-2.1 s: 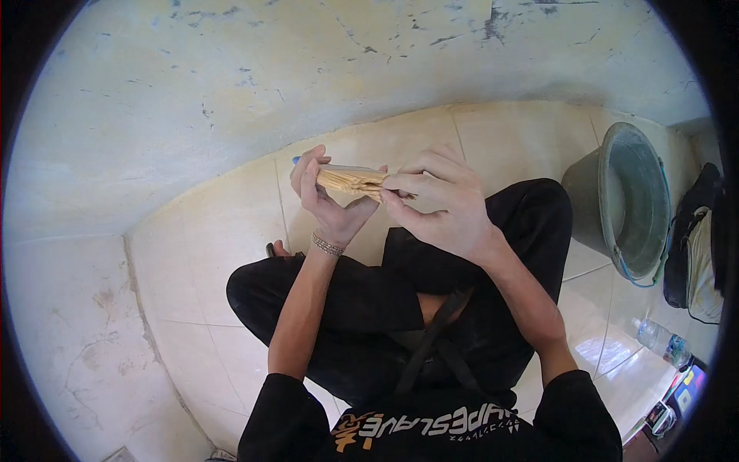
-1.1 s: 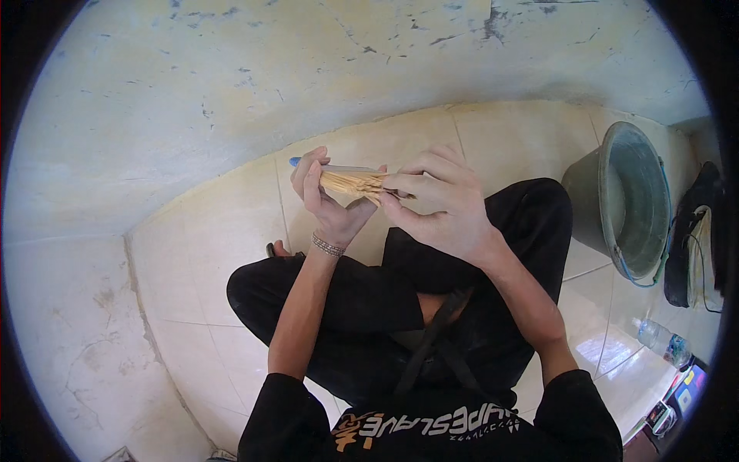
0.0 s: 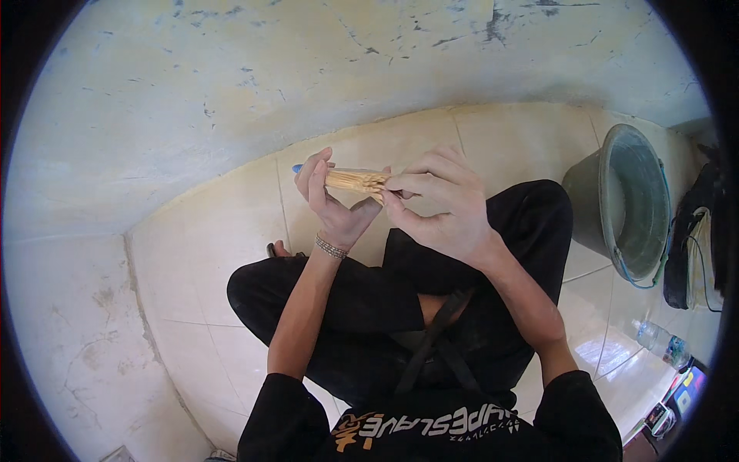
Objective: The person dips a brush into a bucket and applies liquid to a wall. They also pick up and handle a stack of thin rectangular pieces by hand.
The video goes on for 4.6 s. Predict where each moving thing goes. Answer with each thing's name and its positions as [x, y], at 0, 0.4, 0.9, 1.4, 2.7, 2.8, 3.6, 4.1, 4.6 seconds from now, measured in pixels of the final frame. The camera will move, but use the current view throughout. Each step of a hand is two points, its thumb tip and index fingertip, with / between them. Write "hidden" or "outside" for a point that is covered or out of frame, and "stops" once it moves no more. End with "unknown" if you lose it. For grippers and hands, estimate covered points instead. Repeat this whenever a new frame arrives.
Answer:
left hand: [393, 181]/[323, 160] [396, 185]/[325, 163] [396, 185]/[328, 163] [395, 188]/[335, 162] [393, 185]/[341, 160] [393, 187]/[342, 162] [396, 187]/[344, 159] [396, 186]/[348, 159] [396, 186]/[350, 159]

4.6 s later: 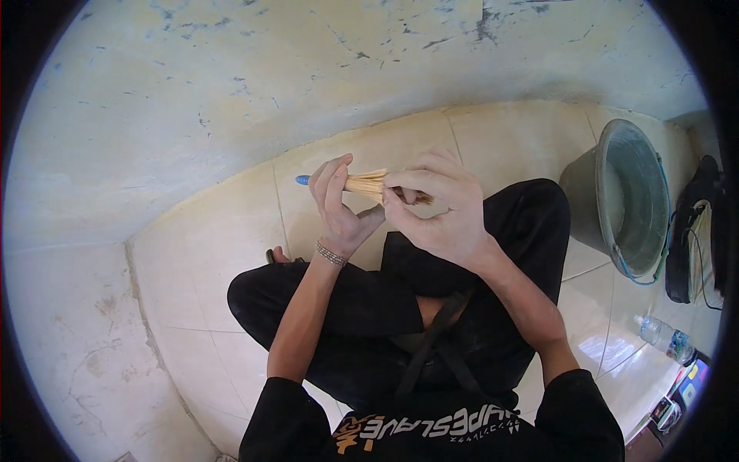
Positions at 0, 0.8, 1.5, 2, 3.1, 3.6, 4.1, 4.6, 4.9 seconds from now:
wide paintbrush with blue handle: [359, 185] [361, 187] [358, 181] [345, 184] [342, 178] stops
left hand: [392, 190]/[344, 164] [392, 189]/[346, 166] [395, 197]/[326, 154] [394, 188]/[309, 152] [385, 184]/[298, 154] [376, 182]/[300, 154] [373, 179]/[299, 154] [367, 178]/[294, 154] [369, 178]/[301, 154]
right hand: [393, 194]/[391, 186] [392, 199]/[392, 190] [398, 187]/[401, 171] [406, 170]/[414, 145] [386, 200]/[384, 176] [403, 189]/[399, 175] [406, 198]/[394, 182] [407, 197]/[399, 181] [407, 194]/[404, 182]

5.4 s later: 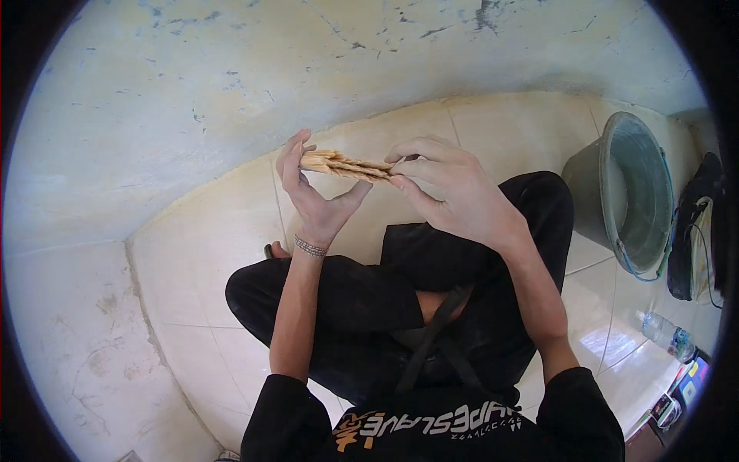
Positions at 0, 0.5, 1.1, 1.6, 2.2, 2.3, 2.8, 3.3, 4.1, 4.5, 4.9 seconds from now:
wide paintbrush with blue handle: [342, 166] [341, 167] [345, 168] [345, 167] [337, 172] [334, 171] [325, 163] [340, 175] [389, 92] [378, 88] [540, 185]
left hand: [367, 172]/[300, 141] [367, 173]/[310, 143] [368, 173]/[318, 142] [368, 175]/[313, 145] [379, 180]/[288, 147] [378, 178]/[288, 146] [378, 176]/[291, 138] [387, 196]/[309, 125] [314, 142]/[321, 136] [307, 145]/[312, 163] [308, 145]/[304, 156]
right hand: [402, 183]/[401, 175] [403, 185]/[409, 180] [408, 185]/[405, 176] [410, 184]/[406, 172] [397, 189]/[398, 177] [397, 189]/[395, 175] [388, 188]/[391, 133] [391, 197]/[387, 159] [407, 131]/[403, 126] [410, 128]/[404, 119] [545, 242]/[557, 217]

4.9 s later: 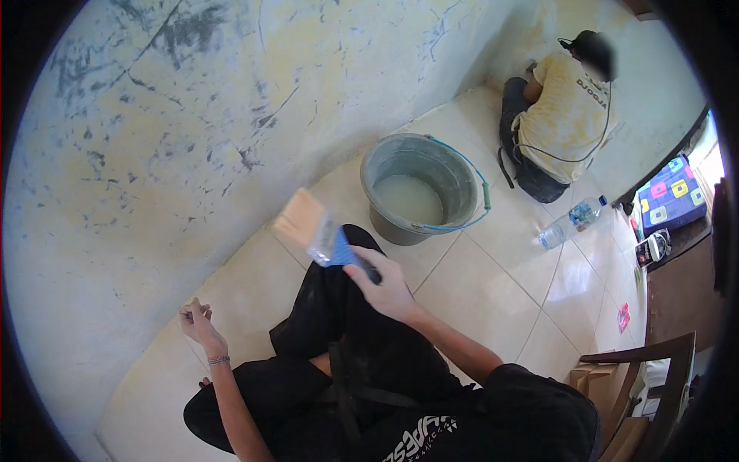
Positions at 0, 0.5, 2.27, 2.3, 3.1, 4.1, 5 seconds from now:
wide paintbrush with blue handle: [323, 239] [392, 175] [380, 182] [382, 182] [439, 171] [418, 173] [428, 144]
left hand: [194, 298]/[196, 307] [195, 300]/[195, 305] [182, 310]/[180, 314] [182, 310]/[180, 315] [185, 311]/[184, 314] stops
right hand: [351, 267]/[352, 248] [407, 206]/[417, 201] [392, 206]/[399, 187] [395, 203]/[401, 184] [458, 156]/[460, 139] [416, 160]/[430, 157] [432, 144]/[437, 140]

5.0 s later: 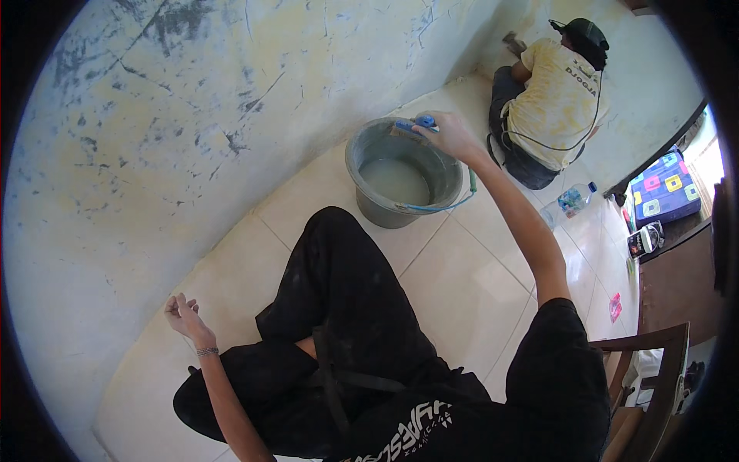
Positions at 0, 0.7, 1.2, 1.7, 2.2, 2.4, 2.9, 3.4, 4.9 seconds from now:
wide paintbrush with blue handle: [413, 127] [409, 137] [411, 149] [402, 134] [407, 136] [414, 138] [396, 134] [406, 152] [336, 118]
right hand: [417, 127]/[422, 123] [411, 141]/[409, 132] [432, 141]/[437, 145] [427, 129]/[432, 134] [431, 135]/[434, 138] [437, 134]/[437, 137] [408, 145]/[410, 137] [416, 165]/[416, 155] [407, 129]/[398, 123]

